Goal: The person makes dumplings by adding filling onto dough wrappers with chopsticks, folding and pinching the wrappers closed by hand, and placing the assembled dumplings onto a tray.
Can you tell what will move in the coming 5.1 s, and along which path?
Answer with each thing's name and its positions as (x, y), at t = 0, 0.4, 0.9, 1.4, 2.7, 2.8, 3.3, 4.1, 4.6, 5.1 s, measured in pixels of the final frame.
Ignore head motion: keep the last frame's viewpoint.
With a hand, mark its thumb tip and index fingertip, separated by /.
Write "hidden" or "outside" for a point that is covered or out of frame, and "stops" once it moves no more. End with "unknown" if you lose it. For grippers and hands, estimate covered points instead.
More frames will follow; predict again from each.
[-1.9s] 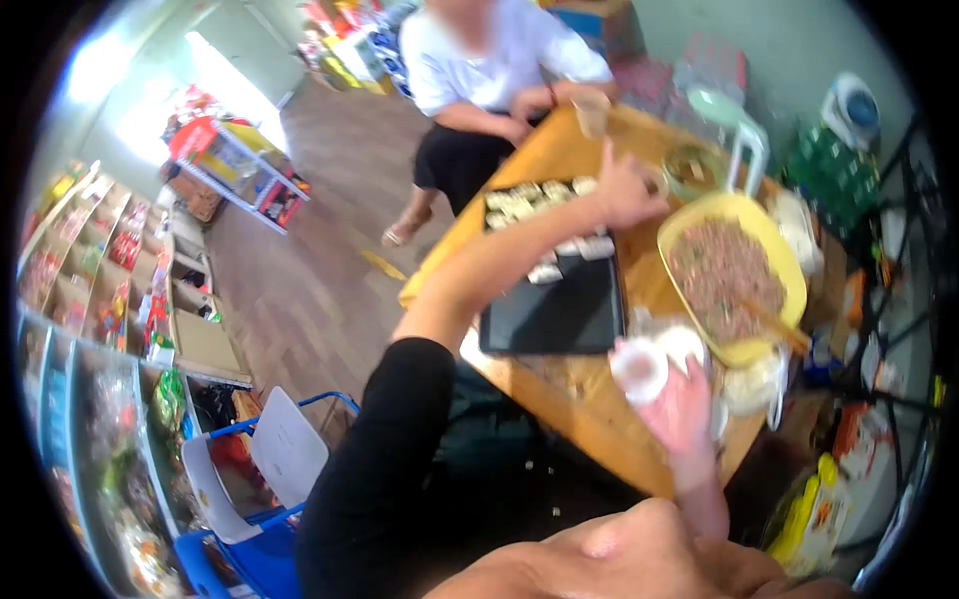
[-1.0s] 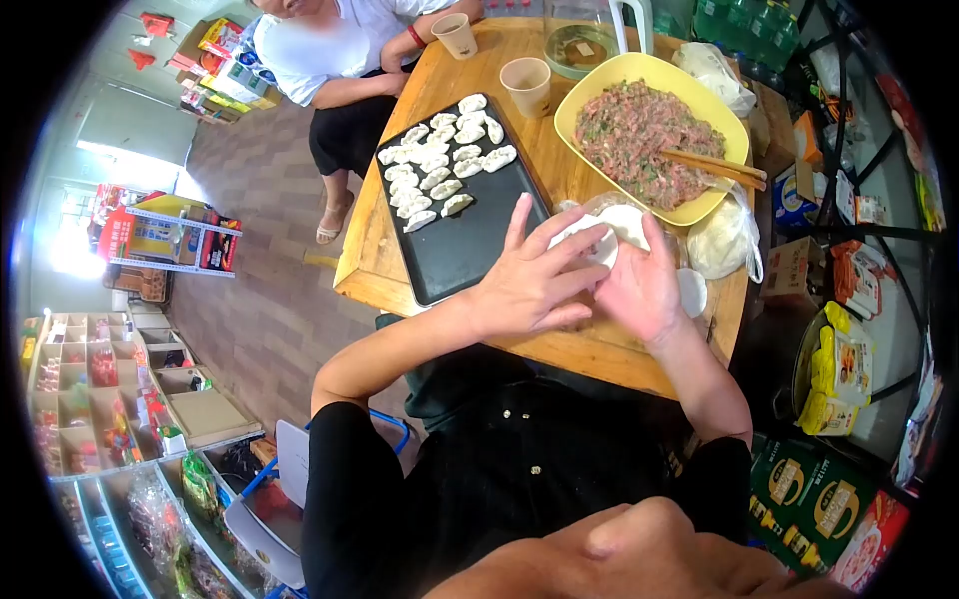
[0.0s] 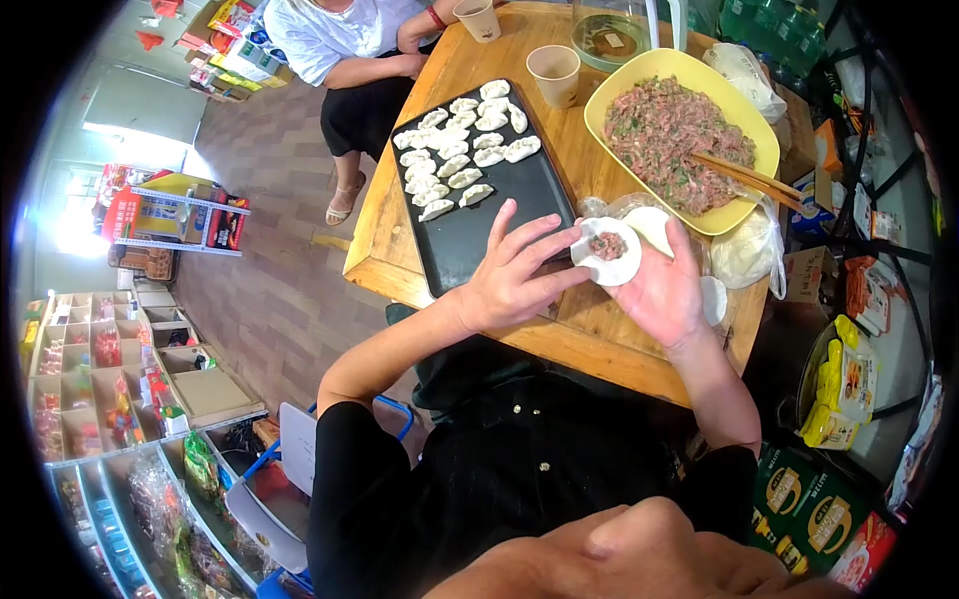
white dumpling wrapper with meat filling: (607, 250) (610, 260) (614, 263) (609, 260) (599, 275) (594, 268) (600, 263) (513, 333) (471, 358) (477, 395)
left hand: (555, 280)/(583, 273) (579, 290)/(590, 289) (585, 299)/(586, 292) (593, 265)/(586, 256) (594, 284)/(585, 223) (600, 287)/(572, 207) (580, 269)/(552, 207) (497, 343)/(521, 311) (453, 360)/(473, 344) (464, 399)/(471, 380)
right hand: (676, 213)/(601, 211) (659, 226)/(603, 221) (660, 231)/(605, 225) (636, 254)/(596, 237) (593, 285)/(586, 266) (605, 275)/(595, 256) (615, 268)/(598, 250) (514, 336)/(511, 314) (492, 364)/(491, 341) (497, 403)/(494, 380)

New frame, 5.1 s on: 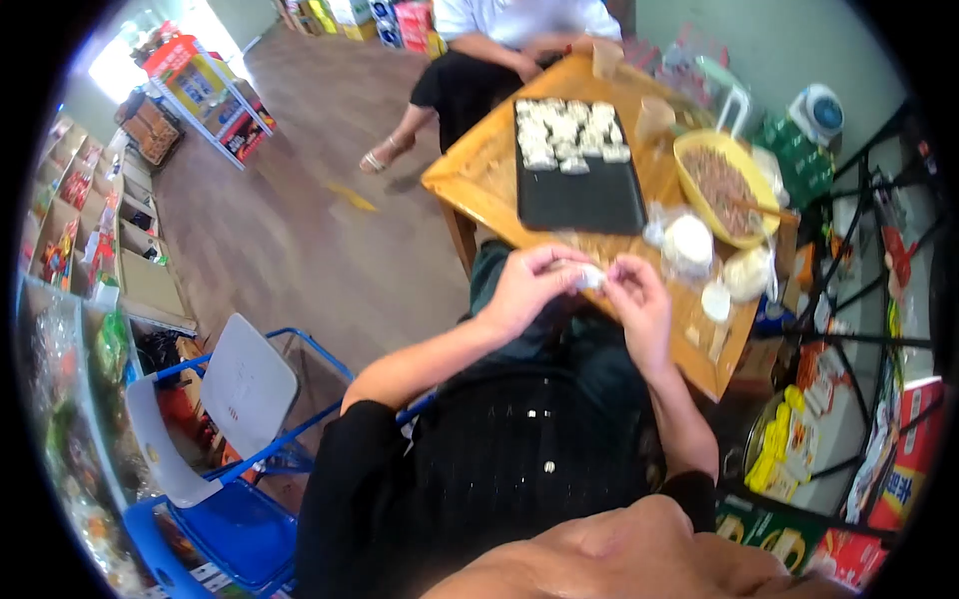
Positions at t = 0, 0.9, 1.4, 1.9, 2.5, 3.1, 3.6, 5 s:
white dumpling wrapper with meat filling: (589, 276) (573, 248) (568, 241) (569, 246) (563, 250) stops
left hand: (578, 275)/(585, 264) (583, 249)/(582, 251) (583, 243)/(578, 242) (581, 246)/(582, 246) (573, 252)/(572, 248) (567, 246)/(565, 243) (569, 245)/(569, 239) (555, 244)/(555, 238)
right hand: (607, 284)/(612, 263) (591, 262)/(600, 235) (589, 256)/(606, 223) (587, 252)/(607, 219) (577, 263)/(596, 225) (575, 262)/(594, 223) (575, 254)/(594, 218) (563, 255)/(583, 216)

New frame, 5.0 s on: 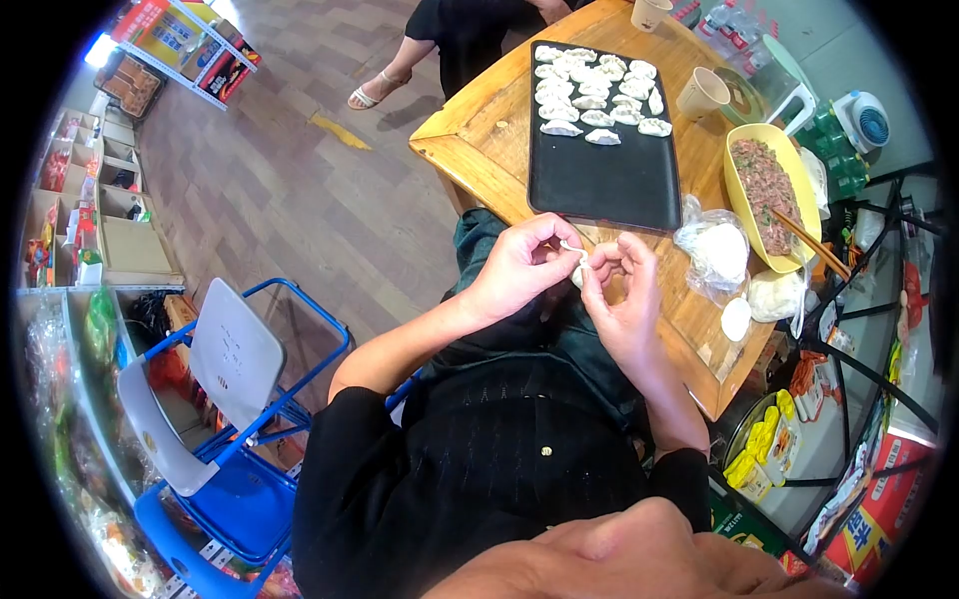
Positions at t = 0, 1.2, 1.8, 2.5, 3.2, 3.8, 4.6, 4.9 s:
white dumpling wrapper with meat filling: (577, 265) (574, 271) (563, 277) (560, 295) (564, 296) (574, 263) (651, 147) (644, 146)
left hand: (574, 259)/(574, 249) (567, 263)/(569, 258) (553, 271)/(557, 265) (552, 298)/(560, 288) (562, 309)/(572, 290) (568, 275)/(578, 253) (655, 146)/(658, 142) (650, 149)/(655, 145)
right hand: (582, 274)/(616, 233) (578, 270)/(591, 245) (570, 276)/(581, 250) (563, 308)/(568, 295) (575, 315)/(588, 291) (577, 268)/(573, 246) (711, 251)/(710, 239) (722, 273)/(722, 264)

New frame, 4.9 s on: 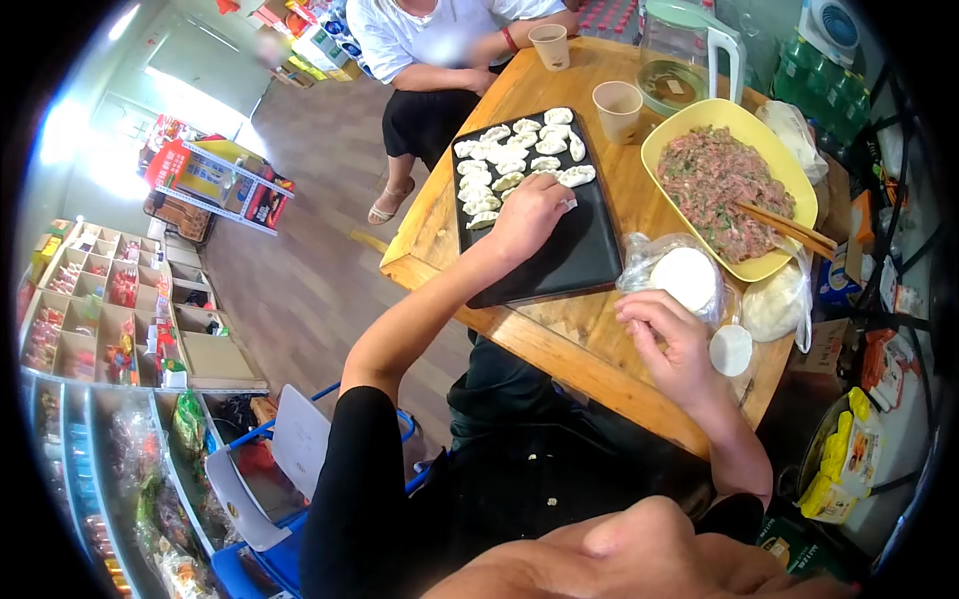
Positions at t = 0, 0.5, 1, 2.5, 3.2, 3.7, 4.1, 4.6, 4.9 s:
left hand: (565, 205)/(568, 199) (552, 187)/(555, 176) (671, 309)/(681, 301) (683, 317)/(699, 299) (629, 338)/(645, 323) (614, 326)/(624, 317) (637, 330)/(659, 321) (616, 331)/(637, 325) (586, 285)/(592, 277)
right hand: (635, 323)/(628, 314) (606, 380)/(599, 370) (569, 453)/(574, 445) (575, 442)/(586, 435) (547, 402)/(537, 401) (540, 363)/(536, 376) (541, 366)/(535, 379) (542, 357)/(533, 372) (544, 366)/(529, 373)

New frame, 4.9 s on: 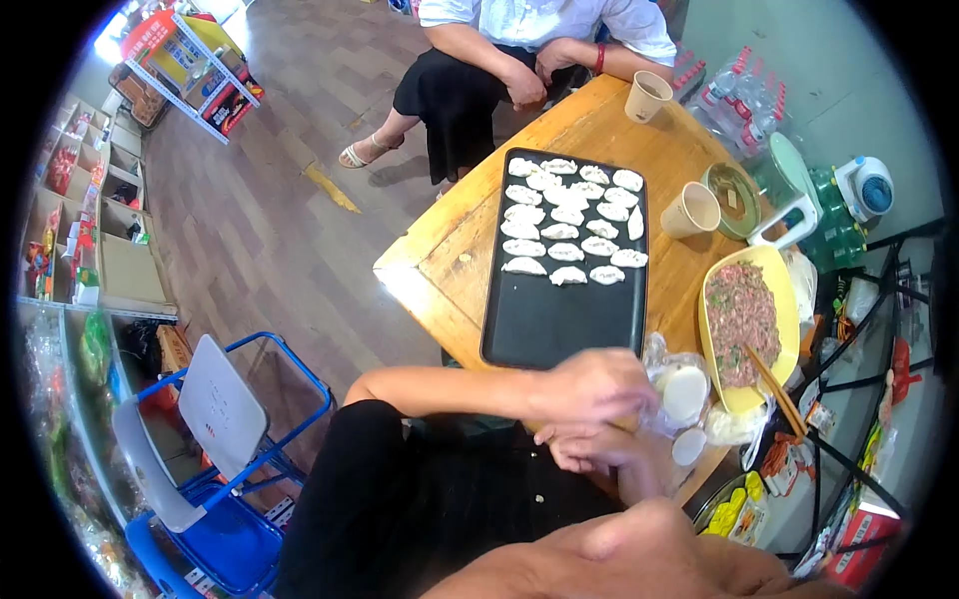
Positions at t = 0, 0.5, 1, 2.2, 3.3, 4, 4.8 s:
left hand: (636, 403)/(644, 399) (592, 279)/(611, 219) (553, 461)/(581, 447) (561, 465)/(591, 453) (573, 320)/(588, 307) (568, 285)/(572, 276) (601, 198)/(619, 192)
right hand: (560, 449)/(535, 443) (557, 451)/(539, 443) (557, 454)/(555, 459) (560, 458)/(560, 459) (562, 462)/(542, 450) stops

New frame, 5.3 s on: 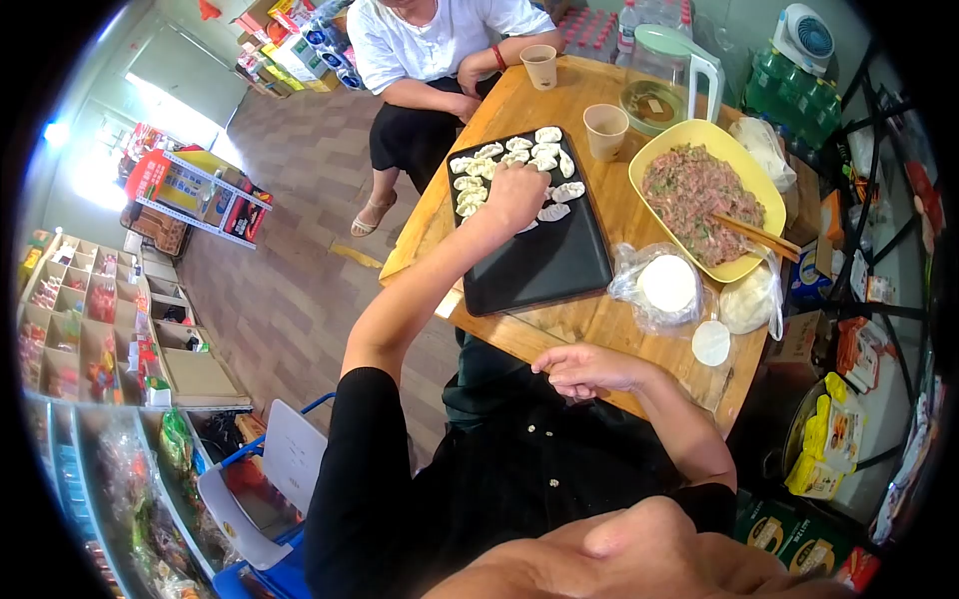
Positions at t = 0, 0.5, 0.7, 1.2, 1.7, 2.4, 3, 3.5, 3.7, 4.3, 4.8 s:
left hand: (539, 195)/(539, 187) (552, 193)/(542, 186) (573, 193)/(561, 183) (589, 194)/(580, 185) (666, 304)/(672, 292) (665, 314)/(673, 295) stops

